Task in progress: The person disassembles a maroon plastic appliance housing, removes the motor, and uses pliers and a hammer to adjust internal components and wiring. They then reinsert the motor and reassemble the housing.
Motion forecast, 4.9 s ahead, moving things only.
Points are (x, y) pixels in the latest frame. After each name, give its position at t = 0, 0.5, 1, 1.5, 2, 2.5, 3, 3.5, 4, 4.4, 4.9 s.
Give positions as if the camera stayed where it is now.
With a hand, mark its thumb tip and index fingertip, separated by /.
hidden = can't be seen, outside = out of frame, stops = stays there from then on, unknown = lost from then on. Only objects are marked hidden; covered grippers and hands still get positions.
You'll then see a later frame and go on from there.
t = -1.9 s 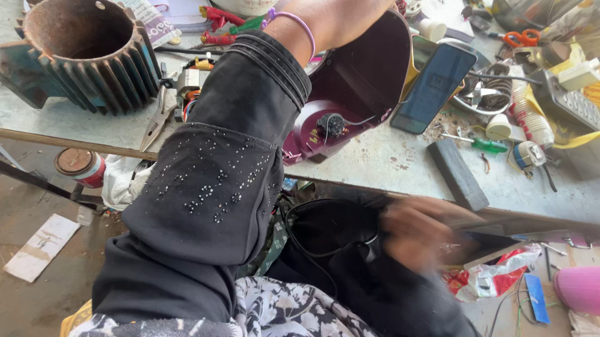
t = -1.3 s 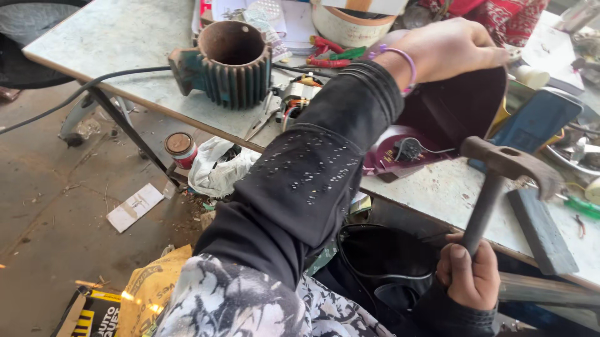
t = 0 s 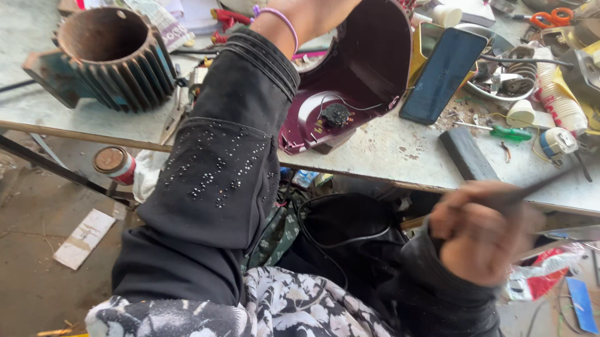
maroon plastic appliance housing: hidden hidden hidden (332, 90) (289, 311) (220, 305) (211, 295) (214, 292) (207, 272) (205, 278) (211, 276)
claw hammer: (539, 185) (505, 171) (383, 137) (421, 142) (388, 157) (403, 202) stops
right hand: (468, 218)/(450, 209) (444, 209)/(446, 193) (388, 195)/(392, 188) (416, 187)/(425, 180) (401, 193)/(407, 179) (363, 265)/(366, 238) (270, 309)/(256, 295) (261, 309)/(259, 297) (262, 298)/(255, 290) (265, 301)/(256, 283) (267, 314)/(260, 291)

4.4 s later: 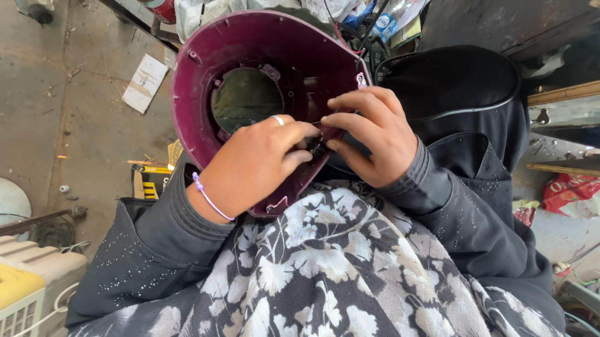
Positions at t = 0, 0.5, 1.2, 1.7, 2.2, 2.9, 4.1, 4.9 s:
maroon plastic appliance housing: (267, 103) (275, 99) (275, 93) (273, 89) (265, 90) (258, 93) (245, 136) (254, 149)
left hand: (312, 161)/(313, 139) (308, 154)/(301, 146) (317, 136)/(318, 113) (316, 132)/(315, 113) (315, 133)/(313, 118) (316, 139)/(312, 115) (307, 145)/(286, 88) (297, 142)/(280, 106)
right hand: (336, 144)/(330, 118) (337, 158)/(333, 128) (321, 162)/(334, 133) (318, 166)/(332, 138) (315, 165)/(331, 135) (327, 144)/(313, 137) (326, 151)/(329, 101) (334, 143)/(322, 104)

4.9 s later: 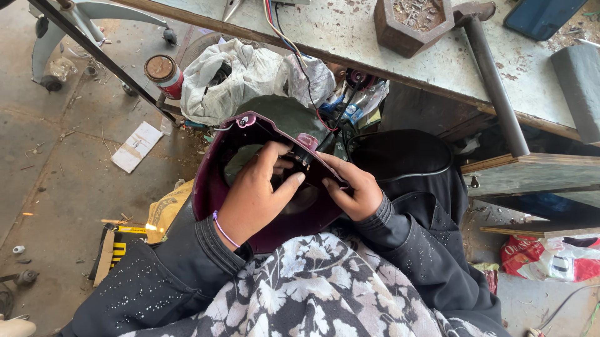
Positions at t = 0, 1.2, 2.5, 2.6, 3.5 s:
maroon plastic appliance housing: (267, 183) (281, 188) (278, 159) (276, 157) (271, 154)
left hand: (302, 177)/(291, 151) (280, 148)/(273, 93) (257, 133)/(252, 96) (249, 131)/(244, 97) (244, 135)/(239, 108)
right hand: (329, 182)/(320, 153) (327, 176)/(320, 152) outside outside outside

